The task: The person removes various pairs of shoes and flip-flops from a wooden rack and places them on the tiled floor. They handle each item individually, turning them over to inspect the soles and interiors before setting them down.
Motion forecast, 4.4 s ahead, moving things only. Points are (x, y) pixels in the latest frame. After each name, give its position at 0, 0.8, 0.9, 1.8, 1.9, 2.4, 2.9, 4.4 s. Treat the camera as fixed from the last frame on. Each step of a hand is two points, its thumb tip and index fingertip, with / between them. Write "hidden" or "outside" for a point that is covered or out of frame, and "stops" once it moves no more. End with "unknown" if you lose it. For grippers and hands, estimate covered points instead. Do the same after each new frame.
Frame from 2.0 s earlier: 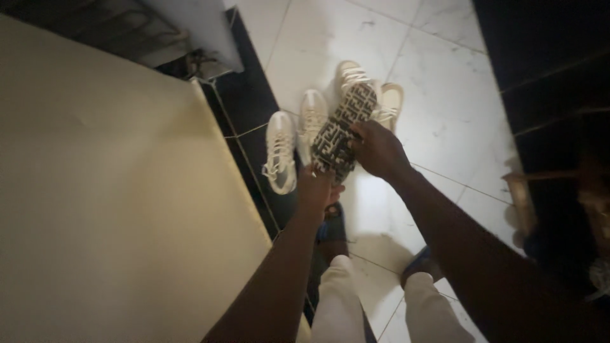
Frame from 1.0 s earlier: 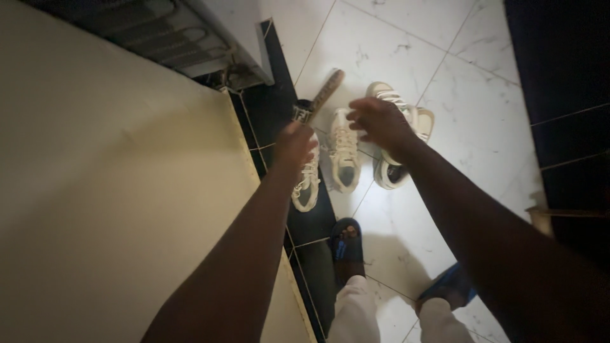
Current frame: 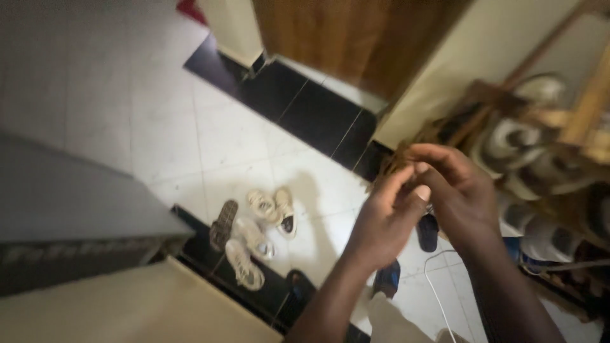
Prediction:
white sneaker with red insole: hidden outside outside outside outside (564, 94) (328, 123) (270, 133)
left hand: (423, 189)/(410, 164) outside outside outside outside (441, 55)/(468, 22) (244, 100)/(286, 100) (177, 105)/(248, 73)
right hand: (421, 165)/(413, 151) outside outside outside outside (602, 196)/(601, 163) (392, 178)/(394, 163) (316, 171)/(303, 157)

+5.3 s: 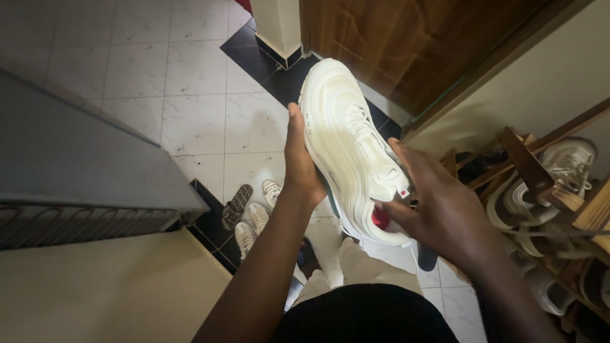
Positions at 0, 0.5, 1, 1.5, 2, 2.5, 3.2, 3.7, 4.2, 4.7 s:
white sneaker with red insole: (351, 151) (357, 137) (355, 93) (346, 115) (323, 152) (326, 168) (314, 153) (309, 160) stops
left hand: (288, 110)/(335, 99) (302, 102)/(334, 98) (338, 104)/(319, 102) (339, 136)/(322, 134) (322, 173)/(313, 176) (320, 182)/(318, 184) (303, 169)/(304, 171) (331, 176)/(329, 172) (385, 165)/(374, 146) (550, 305)/(533, 247)
right hand: (381, 210)/(396, 143) (399, 144)/(398, 120) (377, 99)/(379, 80) (360, 117)/(361, 107) (333, 155)/(329, 145) (329, 168)/(325, 162) (314, 164)/(311, 156) (328, 174)/(324, 167) (369, 164)/(370, 150) (514, 254)/(517, 237)

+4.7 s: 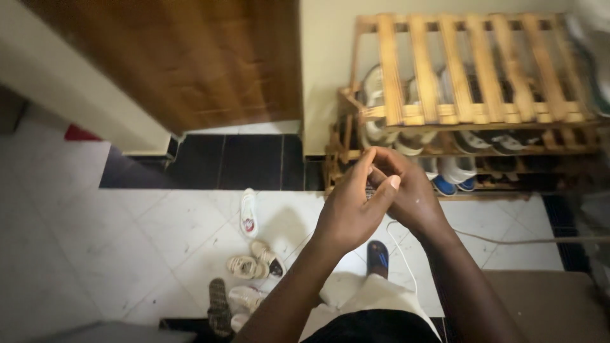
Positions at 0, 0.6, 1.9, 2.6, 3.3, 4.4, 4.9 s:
white sneaker with red insole: (593, 52) (593, 52) (570, 56) (480, 61) (364, 106) (231, 180) (245, 174)
left hand: (395, 183)/(373, 154) outside/(594, 111) outside/(563, 56) (580, 102)/(517, 48) (426, 182)/(381, 112) (226, 238)/(198, 197) (248, 206)/(222, 189)
right hand: (367, 168)/(366, 154) (607, 135)/(602, 117) outside (582, 143)/(609, 105) (473, 197)/(481, 125) (241, 230)/(254, 197) (247, 203)/(252, 197)

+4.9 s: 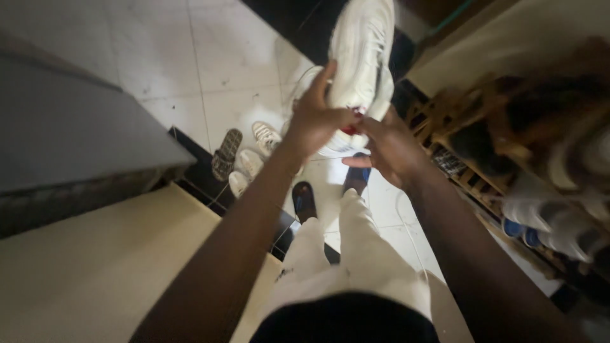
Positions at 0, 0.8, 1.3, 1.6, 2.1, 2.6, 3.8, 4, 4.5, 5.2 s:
white sneaker with red insole: (360, 65) (333, 120) (334, 128) (325, 124) (323, 115) (319, 120) (319, 120) (319, 120) (319, 120) hidden
left hand: (351, 120)/(331, 68) (331, 133)/(324, 116) (330, 138)/(327, 145) (325, 140)/(323, 141) (326, 129)/(328, 124) (337, 105)/(341, 99) outside outside outside unknown
right hand: (356, 118)/(357, 108) (331, 137)/(335, 132) (331, 135)/(338, 130) (325, 135)/(330, 130) (327, 129)/(326, 117) (342, 109)/(344, 97) outside outside outside unknown

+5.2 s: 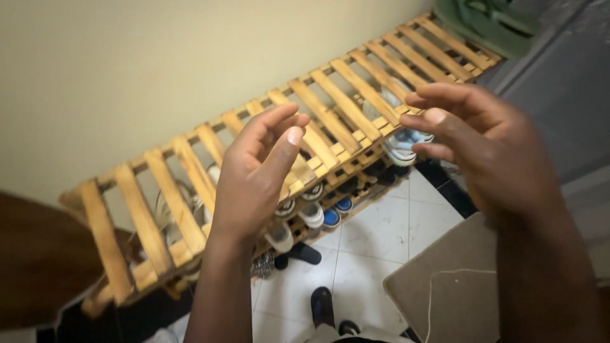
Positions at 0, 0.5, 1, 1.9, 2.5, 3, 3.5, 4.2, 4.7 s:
green flip-flop: (479, 30) (479, 30) (479, 30) (479, 30) (479, 30) (479, 30) (479, 30) (477, 33) (504, 18)
left hand: (296, 132)/(294, 107) (386, 127)/(388, 113) (489, 78)/(479, 71) (562, 29)/(537, 28) outside outside (493, 6)/outside (464, 21)/(451, 20) outside
right hand: (430, 115)/(420, 99) (498, 117)/(484, 105) (604, 66)/(579, 62) outside outside outside outside outside outside

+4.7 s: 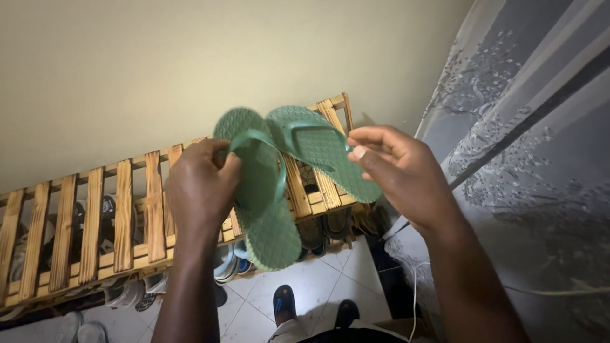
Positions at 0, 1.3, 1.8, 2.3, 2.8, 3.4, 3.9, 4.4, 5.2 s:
green flip-flop: (255, 188) (237, 169) outside outside outside outside outside outside outside
left hand: (231, 157)/(225, 147) (223, 228)/(188, 183) outside outside outside outside outside outside outside
right hand: (356, 154)/(351, 137) (263, 180)/(279, 127) (16, 275)/(11, 226) outside outside outside outside outside outside

